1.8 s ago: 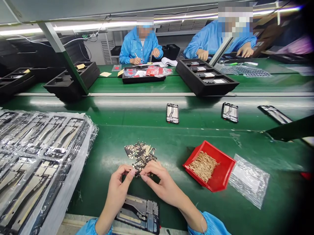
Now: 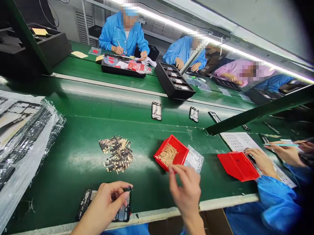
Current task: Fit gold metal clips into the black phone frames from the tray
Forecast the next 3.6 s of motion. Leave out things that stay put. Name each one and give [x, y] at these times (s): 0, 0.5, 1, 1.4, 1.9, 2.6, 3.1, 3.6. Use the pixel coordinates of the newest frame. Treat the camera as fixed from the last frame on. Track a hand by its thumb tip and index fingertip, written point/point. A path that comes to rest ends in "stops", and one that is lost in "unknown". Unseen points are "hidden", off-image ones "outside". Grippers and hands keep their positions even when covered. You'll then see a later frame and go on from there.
black phone frame: [104, 206] [104, 206] [107, 205] [107, 205] [109, 203] [114, 204] [112, 194] [111, 192]
small black and gold clip strip: [128, 189] [126, 187] [119, 194] [117, 193] [120, 191] [125, 188] [121, 190] hidden
left hand: [130, 192]/[131, 191] [128, 187]/[128, 177] [104, 202]/[111, 185] [102, 215]/[112, 189] [102, 211]/[107, 200] [108, 219]/[115, 182] [105, 192]/[107, 177] [97, 193]/[100, 201]
right hand: [169, 171]/[165, 167] [134, 185]/[128, 184] [123, 194]/[123, 199] [123, 193]/[122, 199] [121, 193]/[121, 193] [127, 188]/[125, 190] [129, 188]/[123, 192] [124, 189]/[124, 190]

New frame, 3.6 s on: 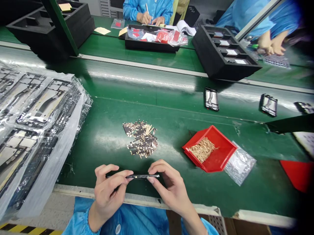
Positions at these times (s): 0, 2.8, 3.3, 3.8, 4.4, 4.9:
black phone frame: [137, 176] [202, 73] stops
small black and gold clip strip: hidden hidden hidden [151, 147] [135, 159] [134, 160]
right hand: [150, 176]/[150, 177] [165, 128]/[159, 129] [153, 132]/[152, 137] [153, 146]/[154, 150] [139, 164]/[136, 166] [136, 165]/[134, 169]

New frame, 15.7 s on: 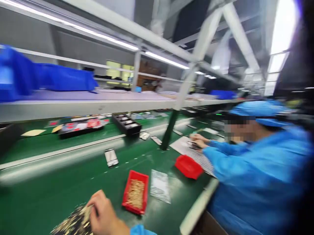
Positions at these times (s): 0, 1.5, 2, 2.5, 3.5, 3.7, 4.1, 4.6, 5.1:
small black and gold clip strip: hidden hidden hidden [78, 223] [81, 222] [70, 234] outside outside outside

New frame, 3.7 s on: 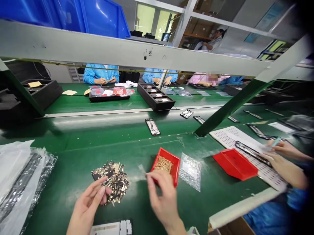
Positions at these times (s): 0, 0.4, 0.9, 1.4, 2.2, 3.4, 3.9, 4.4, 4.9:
black phone frame: [111, 228] [111, 228] [111, 228] [111, 228] outside [98, 232] [99, 233] [102, 228] [100, 230]
small black and gold clip strip: [105, 182] [129, 212] [129, 213] [130, 219] [120, 222] [119, 223] [119, 223] [121, 215] [121, 216]
left hand: [104, 187]/[107, 181] [130, 214]/[131, 216] [133, 216]/outside [130, 219]/[132, 220] outside/[106, 215] outside/[104, 213] outside/[103, 234] outside/[108, 221] outside/[108, 216]
right hand: [151, 177]/[147, 176] [149, 202]/[142, 198] [137, 214]/[131, 214] [151, 196]/[146, 195] [125, 221]/[124, 227] [123, 218]/[123, 226] [121, 227]/[120, 229] [122, 215]/[125, 221] [125, 214]/[123, 216]

